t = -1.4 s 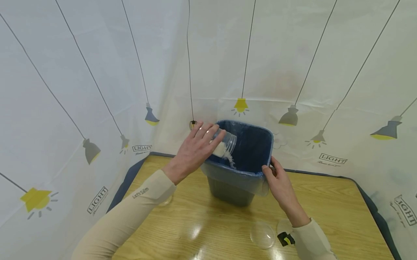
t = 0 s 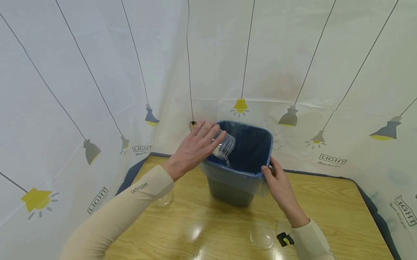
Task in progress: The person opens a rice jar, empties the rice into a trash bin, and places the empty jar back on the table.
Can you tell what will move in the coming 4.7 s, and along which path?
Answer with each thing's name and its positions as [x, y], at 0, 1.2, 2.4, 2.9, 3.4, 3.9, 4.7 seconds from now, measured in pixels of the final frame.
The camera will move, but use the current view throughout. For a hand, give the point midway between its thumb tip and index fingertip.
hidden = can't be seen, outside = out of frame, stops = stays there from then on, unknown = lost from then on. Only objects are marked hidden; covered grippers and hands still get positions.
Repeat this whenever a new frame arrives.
clear plastic rice jar: [220, 142] [215, 143] [214, 142] [207, 140] [194, 149] [186, 172] hidden
left hand: [215, 136] [213, 139] [210, 137] [204, 139] [193, 151] [188, 169] unknown

